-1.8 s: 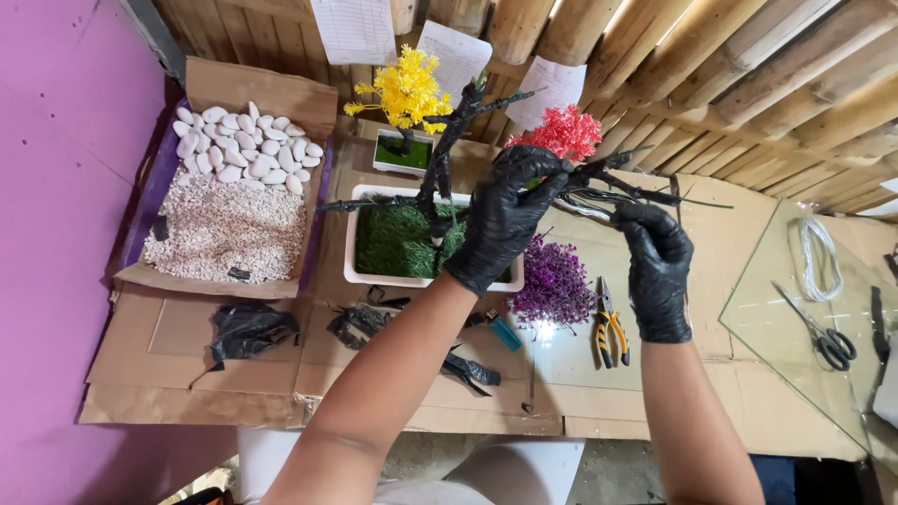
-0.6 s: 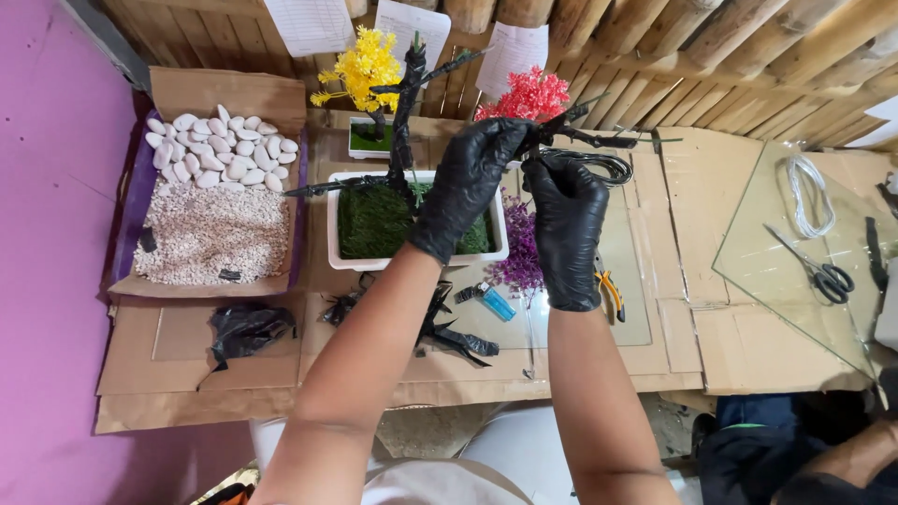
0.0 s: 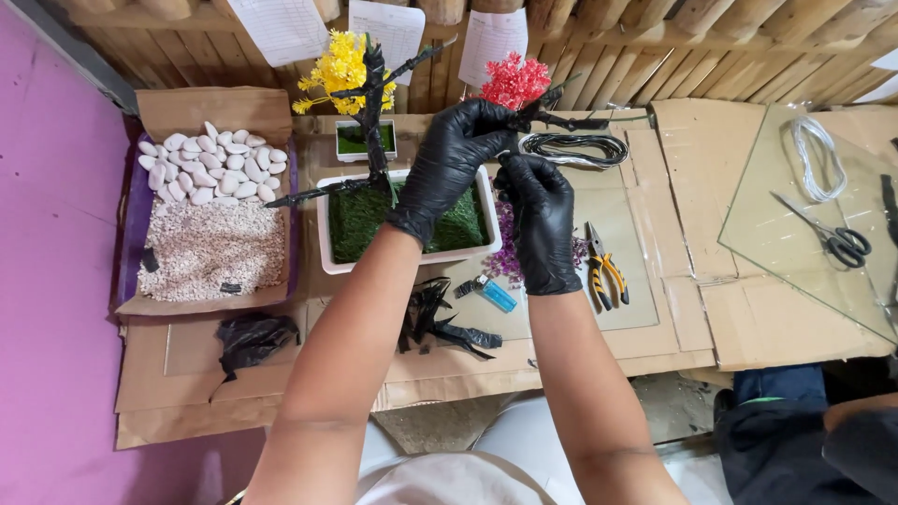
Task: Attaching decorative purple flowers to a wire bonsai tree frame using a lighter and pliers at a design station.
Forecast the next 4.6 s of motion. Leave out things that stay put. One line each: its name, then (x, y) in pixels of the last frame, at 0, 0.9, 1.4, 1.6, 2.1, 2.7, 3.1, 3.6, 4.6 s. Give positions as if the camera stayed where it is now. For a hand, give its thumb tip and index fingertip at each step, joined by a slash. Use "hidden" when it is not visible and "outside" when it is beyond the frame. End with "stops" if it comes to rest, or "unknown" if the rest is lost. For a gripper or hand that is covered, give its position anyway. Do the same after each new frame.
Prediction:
blue lighter: (495, 293) (514, 303) (523, 217) (520, 195) (533, 177) (525, 172) (533, 193) (533, 195) (549, 162)
right hand: (509, 157)/(508, 160) (517, 313)/(518, 310) (522, 236)/(520, 210) (521, 193)/(507, 197) (515, 171)/(514, 176) (502, 165)/(506, 165) (505, 191)/(550, 159) (488, 192)/(504, 171) (512, 141)/(525, 139)

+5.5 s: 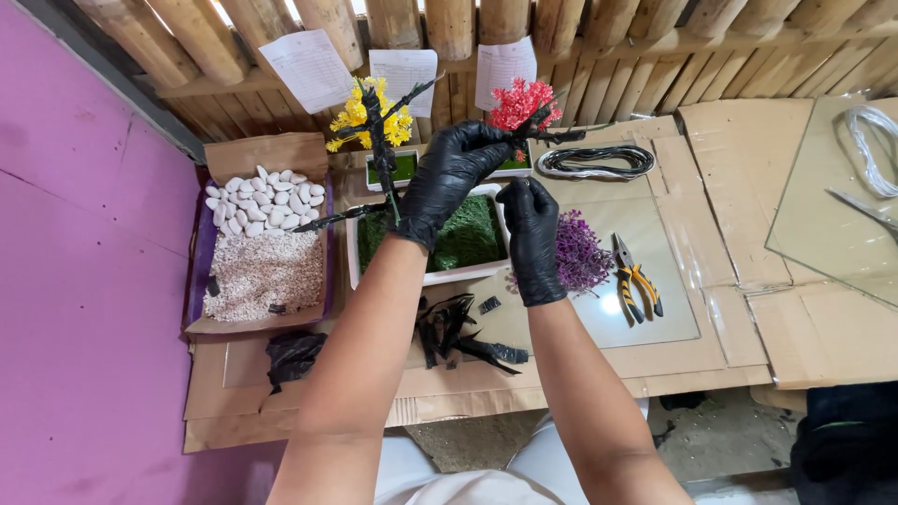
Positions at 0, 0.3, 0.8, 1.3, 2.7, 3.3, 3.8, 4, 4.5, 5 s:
blue lighter: (533, 183) (530, 186) (517, 174) (534, 208) (529, 165) (497, 178) (495, 179) (494, 179) (497, 180) (481, 190)
left hand: (516, 144)/(515, 133) (516, 147)/(515, 135) (519, 146)/(516, 135) (519, 160)/(502, 133) (357, 345)/(370, 343) (360, 339)/(367, 333) stops
right hand: (515, 181)/(506, 191) (513, 176)/(519, 184) (504, 171)/(511, 182) (538, 200)/(530, 200) (494, 172)/(498, 156) (462, 192)/(461, 171) (455, 194)/(457, 179) (454, 195)/(455, 183) (455, 196)/(459, 181) (445, 195)/(452, 186)

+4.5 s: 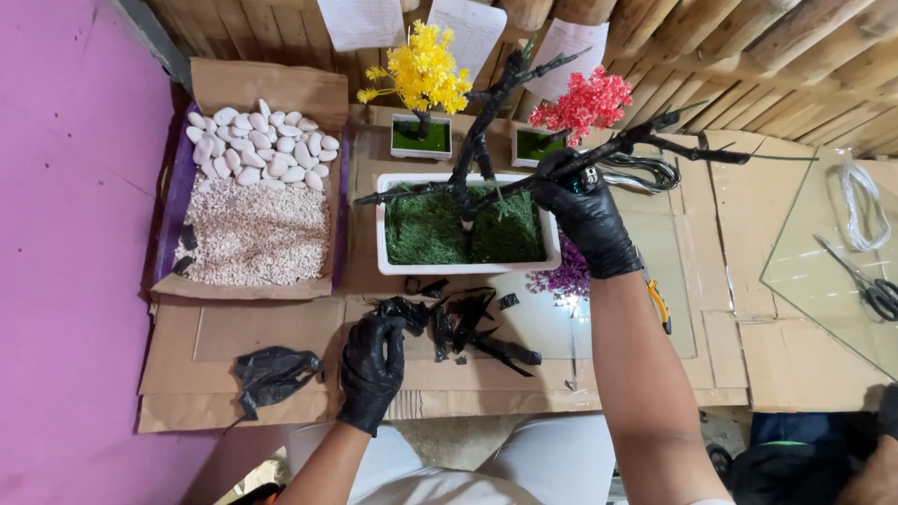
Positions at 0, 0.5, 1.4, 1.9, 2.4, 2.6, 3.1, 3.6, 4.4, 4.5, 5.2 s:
blue lighter: (589, 178) (565, 180) (558, 188) (589, 224) (536, 303) (531, 303) (527, 296) (517, 288) (509, 299) (508, 300) (530, 310)
right hand: (534, 186)/(544, 171) (520, 183)/(529, 174) (512, 187)/(526, 183) (562, 237)/(568, 212) (532, 329)/(536, 304) (530, 328)/(537, 303) (539, 320)/(540, 302) (535, 319)/(534, 293) (527, 319)/(532, 292) (525, 319)/(531, 293) (602, 298)/(614, 269)

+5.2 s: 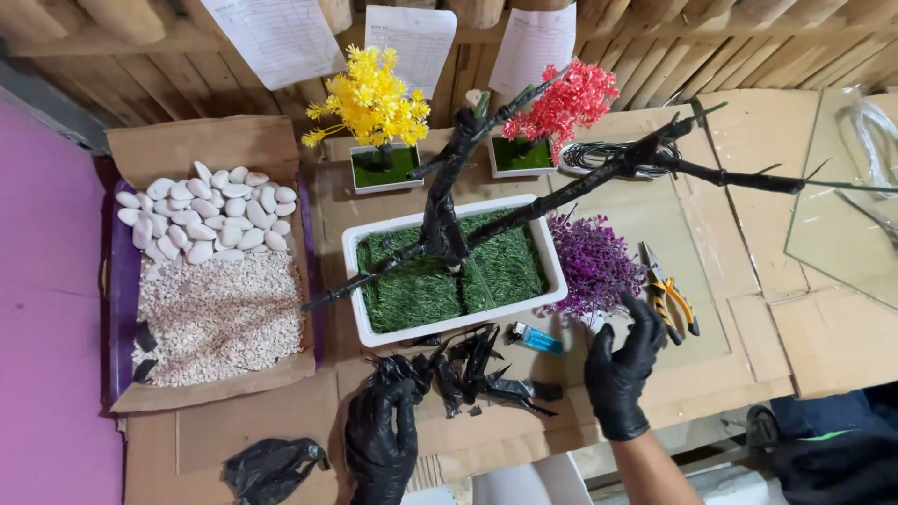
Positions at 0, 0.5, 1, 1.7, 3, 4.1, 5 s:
purple flower sprig: hidden (608, 279) (648, 243) (682, 203) (755, 355) outside outside
left hand: (403, 395)/(402, 378) (409, 389)/(407, 378) (413, 395)/(414, 385) (415, 402)/(414, 387) (623, 397)/(623, 391) (694, 274)/(700, 267) (706, 110)/(704, 94)
right hand: (612, 325)/(620, 294) (608, 303)/(605, 288) (690, 243)/(683, 226) (683, 245)/(666, 226) (634, 377)/(622, 344) (785, 264)/(779, 251) (744, 96)/(744, 86)

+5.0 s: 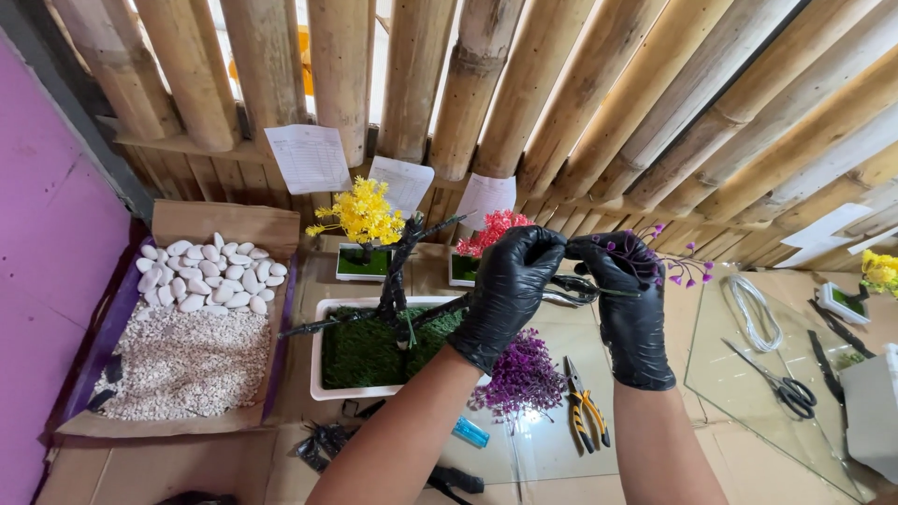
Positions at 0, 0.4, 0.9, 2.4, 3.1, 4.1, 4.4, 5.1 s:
purple flower sprig: (662, 260) (666, 257) (664, 252) (664, 239) (662, 235) (652, 244) stops

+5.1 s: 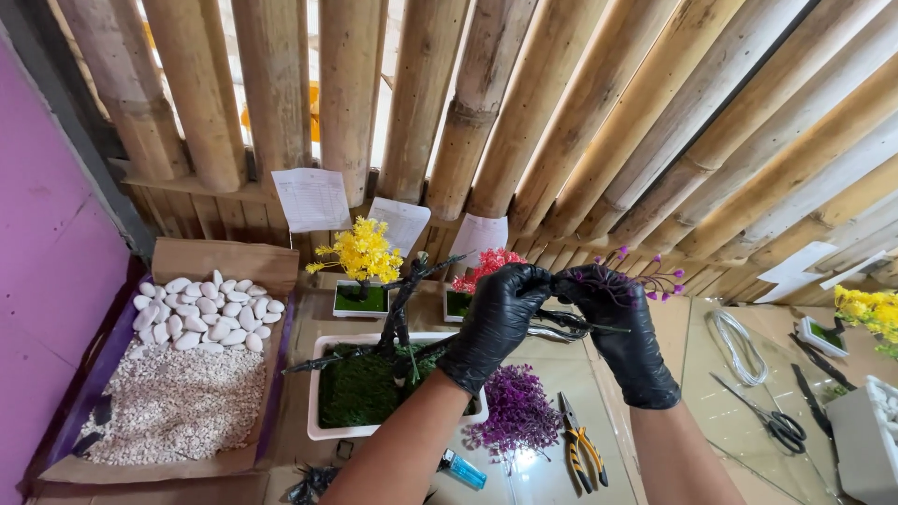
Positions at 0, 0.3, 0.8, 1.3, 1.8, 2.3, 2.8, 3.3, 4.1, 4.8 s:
purple flower sprig: hidden hidden hidden hidden hidden hidden (539, 399) (549, 374) (571, 420) (758, 382)
left hand: (553, 285)/(555, 277) (549, 283)/(552, 275) (552, 278)/(553, 272) (547, 273)/(546, 262) (425, 448)/(435, 408) (369, 459)/(382, 426) (368, 460)/(380, 428) (481, 472)/(487, 448) (567, 430)/(569, 424) (609, 340)/(614, 314)
right hand: (563, 284)/(565, 271) (588, 277)/(576, 268) (577, 285)/(574, 266) (569, 295)/(573, 261) (575, 414)/(577, 384) (549, 411)/(551, 399) (557, 405)/(551, 407) (585, 400)/(577, 397) (556, 444)/(555, 417) (640, 343)/(654, 342)

